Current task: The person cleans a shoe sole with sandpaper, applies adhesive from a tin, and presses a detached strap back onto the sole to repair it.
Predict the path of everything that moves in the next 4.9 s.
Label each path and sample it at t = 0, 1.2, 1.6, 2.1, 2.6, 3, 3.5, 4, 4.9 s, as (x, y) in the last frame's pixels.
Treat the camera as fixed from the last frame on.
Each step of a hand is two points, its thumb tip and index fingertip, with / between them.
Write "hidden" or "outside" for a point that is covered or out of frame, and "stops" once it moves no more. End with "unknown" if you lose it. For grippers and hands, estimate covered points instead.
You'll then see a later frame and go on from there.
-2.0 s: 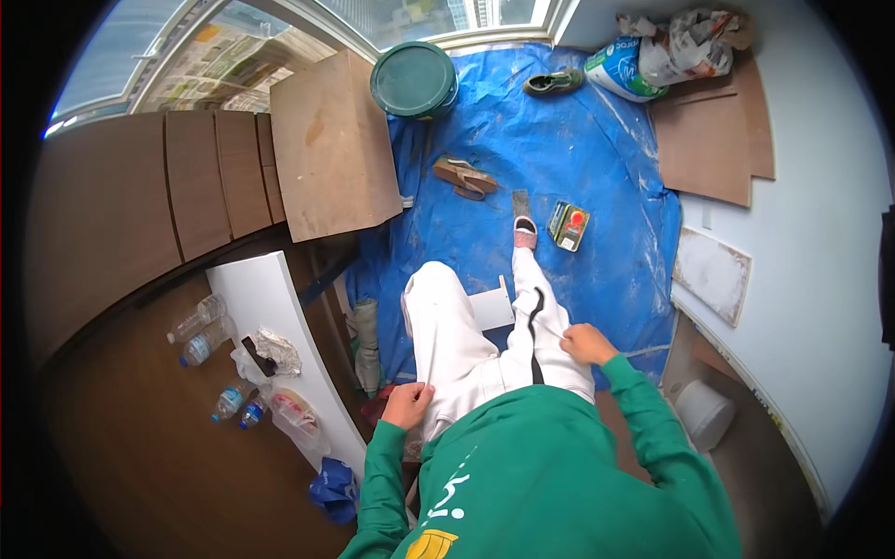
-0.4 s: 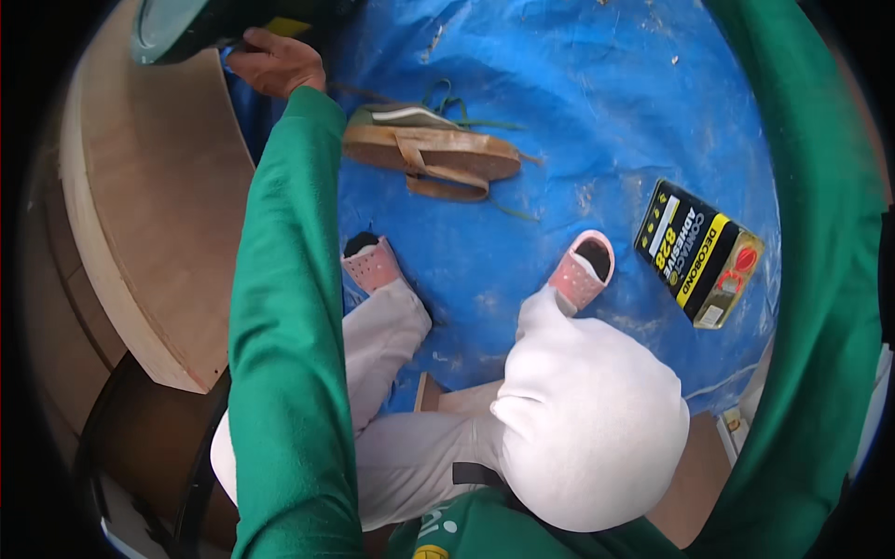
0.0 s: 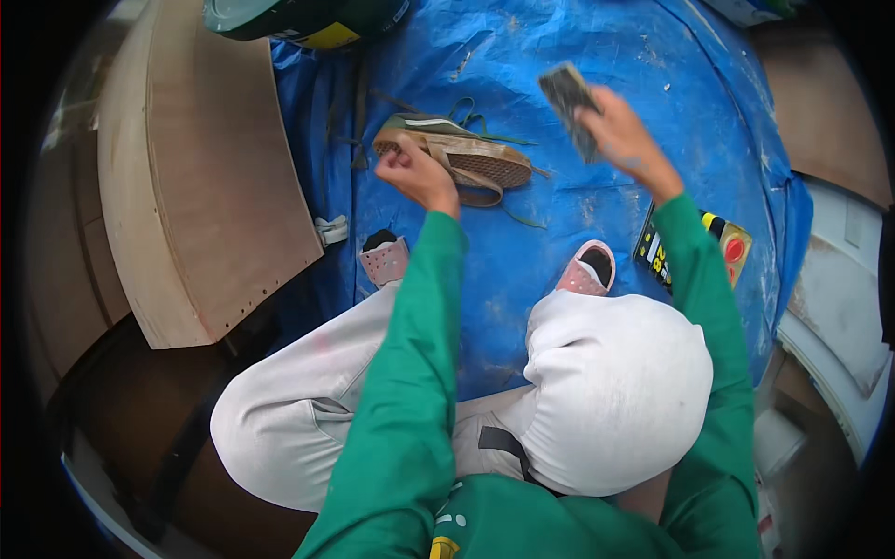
folded piece of sandpaper: (571, 109) (503, 176) (518, 185) (537, 200) (555, 208) (570, 217) (578, 224) stops
left hand: (401, 135)/(396, 153) (473, 185)/(462, 180) (465, 188)/(454, 188) (501, 189)/(497, 193) (416, 196)/(436, 198) (415, 196)/(425, 207) (433, 202)/(436, 193) (439, 203)/(452, 188) (500, 199)/(495, 192)
right hand: (577, 115)/(568, 96) (517, 174)/(503, 144) (535, 185)/(522, 152) (550, 202)/(545, 170) (563, 210)/(563, 179) (574, 203)/(599, 166) (513, 187)/(510, 124) (519, 183)/(516, 122) (523, 188)/(524, 183)

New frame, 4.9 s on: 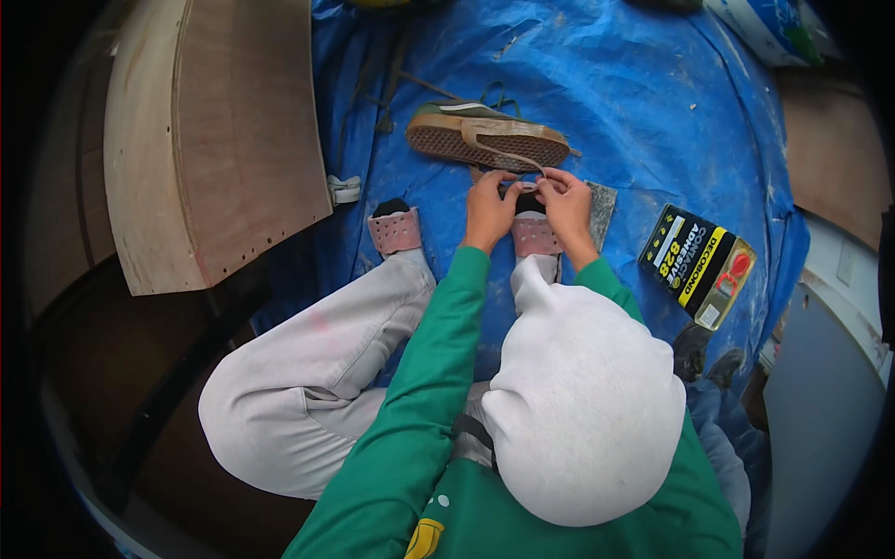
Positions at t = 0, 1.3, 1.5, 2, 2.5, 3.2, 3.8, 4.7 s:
green sneaker with brown sole and loose strap: (488, 138) (491, 34) (451, 16) (547, 33) (498, 36) (487, 48) (465, 56) (500, 71)
left hand: (515, 184)/(510, 176) (420, 87)/(375, 38) (368, 93)/(315, 53) (470, 102)/(411, 27) (459, 113)/(390, 50) (429, 93)/(391, 36) (417, 98)/(376, 43) (422, 108)/(395, 37)
right hand: (539, 177)/(540, 172) (535, 95)/(616, 21) (500, 33)/(599, 1) (637, 81)/(695, 67) (591, 15)/(649, 20) outside (492, 82)/(514, 99) (667, 51)/(640, 78)

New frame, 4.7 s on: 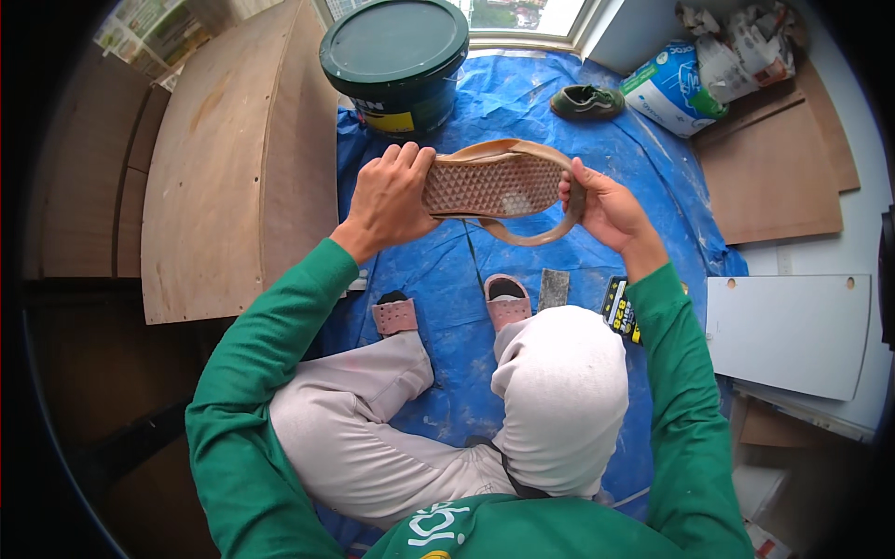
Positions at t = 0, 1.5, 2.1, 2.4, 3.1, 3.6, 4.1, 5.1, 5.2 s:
green sneaker with brown sole and loose strap: (489, 184) (521, 227) (522, 243) (498, 235) (518, 243) stops
folded piece of sandpaper: (554, 289) (554, 289) (554, 289) (554, 289) (550, 295) (551, 255) (518, 265) (503, 257) (506, 251)
left hand: (442, 207)/(432, 160) (491, 256)/(479, 223) (496, 262)/(483, 227) (529, 237)/(523, 237) (489, 251)/(484, 237) (500, 258)/(491, 236) (493, 255)/(485, 239) (489, 258)/(497, 244) (489, 257)/(498, 243)
right hand: (579, 159)/(566, 179) (583, 226)/(572, 192) (557, 218)/(561, 200) (519, 199)/(528, 185) (545, 301)/(567, 297) (560, 277)/(562, 246) (528, 288)/(524, 256) (512, 279)/(509, 252) (512, 273)/(511, 243)

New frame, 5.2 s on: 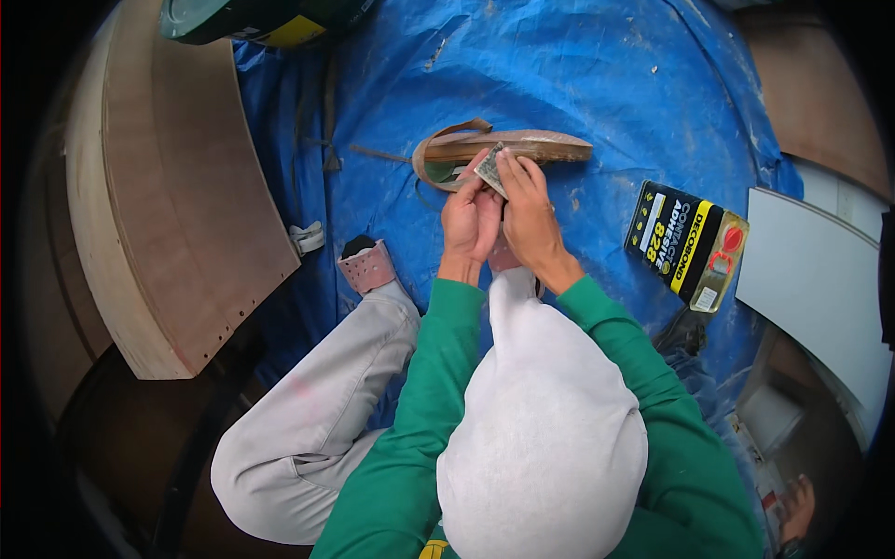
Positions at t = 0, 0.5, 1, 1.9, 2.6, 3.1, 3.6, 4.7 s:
green sneaker with brown sole and loose strap: (503, 150) (502, 148) (512, 148) (479, 149) (511, 145) (514, 146) (523, 144) (501, 153)
folded piece of sandpaper: (492, 170) (494, 174) (469, 160) (514, 158) (491, 176) (491, 173) (485, 168) (613, 198)
left hand: (471, 175)/(484, 151) (441, 167)/(422, 151) (433, 145)/(443, 136) (475, 161)/(472, 156) (454, 165)/(463, 139) (435, 143)/(442, 136) (440, 153)/(442, 138) (611, 234)/(599, 159)
right hand: (506, 197)/(500, 155) (515, 204)/(496, 159) (479, 181)/(455, 148) (517, 148)/(498, 125) (489, 171)/(468, 151) (493, 159)/(482, 142) (482, 154)/(467, 136) (609, 207)/(615, 174)

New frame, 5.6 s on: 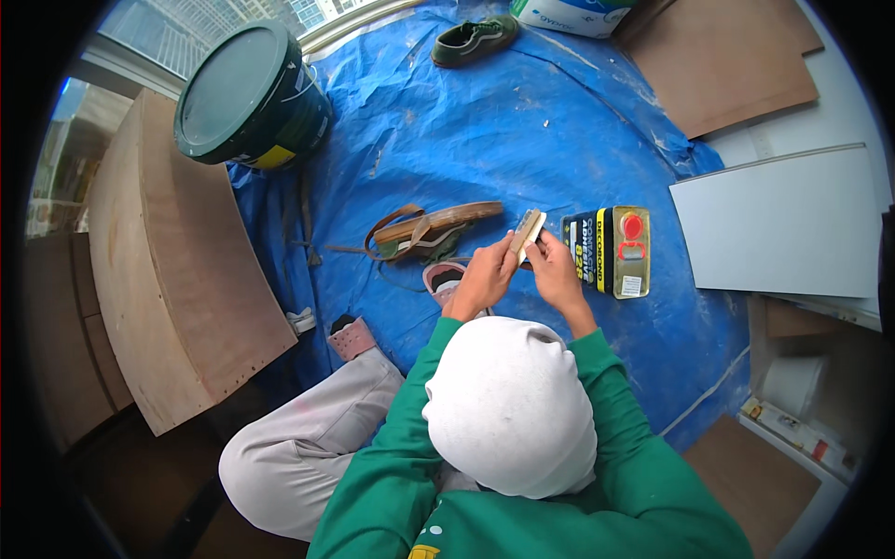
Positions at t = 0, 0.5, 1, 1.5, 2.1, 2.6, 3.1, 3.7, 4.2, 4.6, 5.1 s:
folded piece of sandpaper: (526, 236) (518, 230) (523, 229) (527, 249) (509, 244) (524, 246) (513, 256) stops
black and yellow contact adhesive tin: (607, 252) (607, 252) (607, 252) (607, 252) (606, 255) (609, 272) (579, 288) (566, 288) (562, 286) (560, 282) (562, 275)
left hand: (516, 250)/(519, 235) (503, 232)/(510, 232) (493, 228)/(504, 233) (510, 269)/(512, 268) (515, 287)/(519, 262) (523, 299)/(531, 281) (533, 271)/(537, 256) (552, 240)/(551, 234) (540, 222)/(537, 218) (528, 223)/(526, 221) (521, 227)/(517, 224)
right hand: (527, 241)/(521, 232) (525, 228)/(515, 224) (545, 228)/(534, 225) (555, 237)/(556, 232) (569, 290)/(604, 290) (599, 304)/(641, 292) (574, 319)/(618, 294) (567, 311)/(605, 275) (571, 302)/(601, 262) (571, 293)/(593, 251) (576, 283)/(587, 234)

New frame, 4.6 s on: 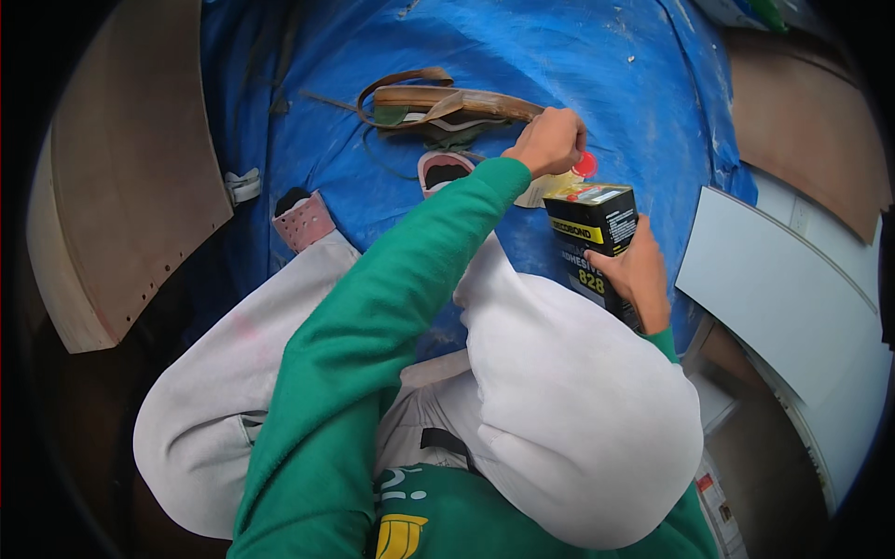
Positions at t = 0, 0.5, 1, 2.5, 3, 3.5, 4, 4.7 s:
black and yellow contact adhesive tin: (594, 243) (601, 238) (601, 236) (616, 234) stops
right hand: (592, 255)/(630, 221) (604, 249)/(638, 204) (609, 248)/(642, 196) (624, 246)/(652, 187) (625, 246)/(653, 184) (627, 248)/(654, 183) (623, 246)/(650, 182) (619, 251)/(646, 195)

